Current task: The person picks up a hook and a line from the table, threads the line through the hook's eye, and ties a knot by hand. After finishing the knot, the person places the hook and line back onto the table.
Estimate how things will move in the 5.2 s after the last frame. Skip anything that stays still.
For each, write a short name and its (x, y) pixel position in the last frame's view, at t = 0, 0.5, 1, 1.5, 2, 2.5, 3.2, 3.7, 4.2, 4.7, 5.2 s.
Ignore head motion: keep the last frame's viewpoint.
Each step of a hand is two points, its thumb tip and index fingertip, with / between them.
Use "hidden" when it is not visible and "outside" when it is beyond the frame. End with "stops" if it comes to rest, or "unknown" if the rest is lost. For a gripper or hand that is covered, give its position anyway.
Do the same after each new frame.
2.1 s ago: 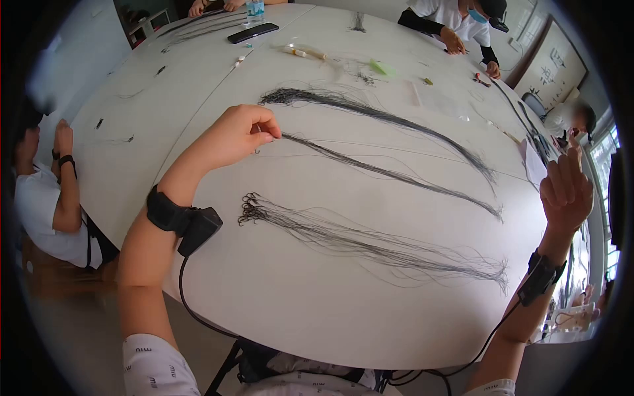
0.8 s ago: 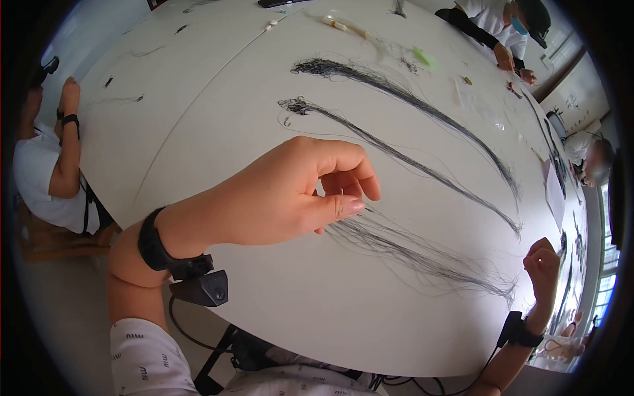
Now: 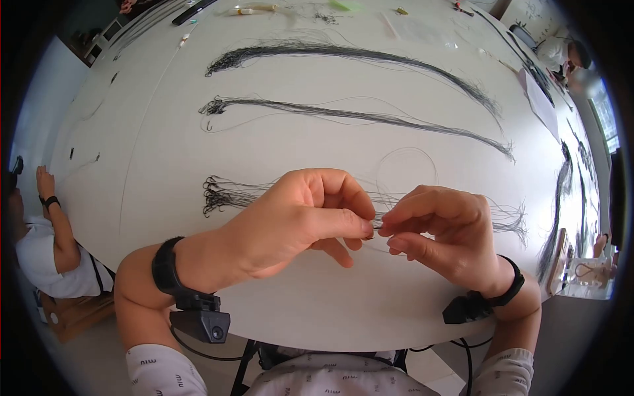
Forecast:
fishing hook with thin black line: (376, 227) (384, 227) (381, 233) (379, 236) (387, 241) (370, 244) (214, 152) (211, 175) stops
left hand: (368, 225)/(372, 220) (380, 227)/(383, 215) (375, 232)/(378, 225) (370, 236)/(372, 227) (386, 226)/(365, 191) (362, 256)/(378, 225) (204, 152)/(209, 150) (205, 175)/(205, 169) (205, 173)/(206, 169) (194, 125)/(192, 124) (207, 123)/(200, 126)
right hand: (394, 241)/(388, 218) (400, 226)/(395, 224) (403, 234)/(389, 237) (404, 242)/(389, 245) (406, 242)/(397, 245) (395, 245)/(389, 241) (524, 148)/(518, 144) (529, 166)/(523, 164) (521, 177)/(523, 184) (467, 185)/(464, 189) (450, 173)/(448, 182)

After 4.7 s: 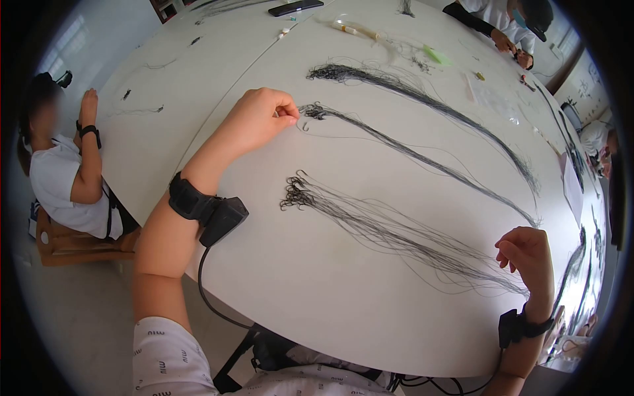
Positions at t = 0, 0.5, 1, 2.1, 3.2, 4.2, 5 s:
fishing hook with thin black line: (305, 127) (305, 125) (290, 41) (406, 205) (323, 138) (379, 160) (438, 218)
left hand: (294, 120)/(292, 119) (303, 123)/(295, 123) (288, 49)/(283, 47) (401, 205)/(398, 200) (327, 134)/(321, 132) (374, 158)/(370, 159) (429, 221)/(431, 208)
right hand: (503, 245)/(500, 248) (494, 233)/(490, 240) (493, 229)/(491, 218) (441, 297)/(451, 215) (520, 232)/(527, 213) (500, 234)/(492, 218) (461, 251)/(468, 201)

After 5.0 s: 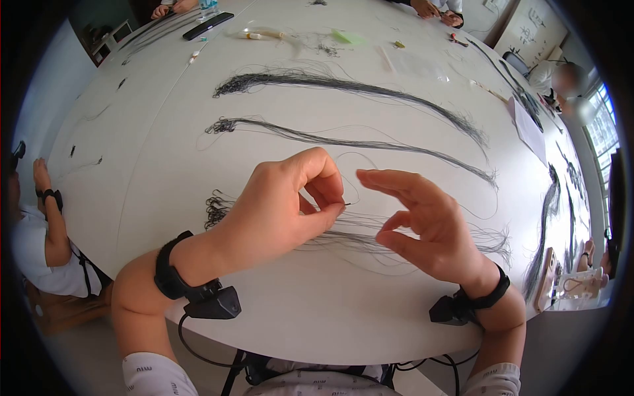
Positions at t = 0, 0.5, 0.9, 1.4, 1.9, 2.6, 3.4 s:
fishing hook with thin black line: (346, 204) (356, 215) (356, 216) (353, 220) (355, 220) (359, 215) (361, 214)
left hand: (336, 209)/(331, 196) (341, 220)/(344, 203) (339, 222)/(332, 204) (342, 225)/(331, 210) (344, 222)/(334, 213) (351, 217)/(352, 210) (346, 208)/(350, 206)
right hand: (384, 232)/(376, 176) (366, 218)/(364, 218) (371, 219)/(369, 221) (362, 227)/(362, 222) (368, 222)/(364, 219) (369, 216)/(365, 222) (376, 220)/(370, 227)

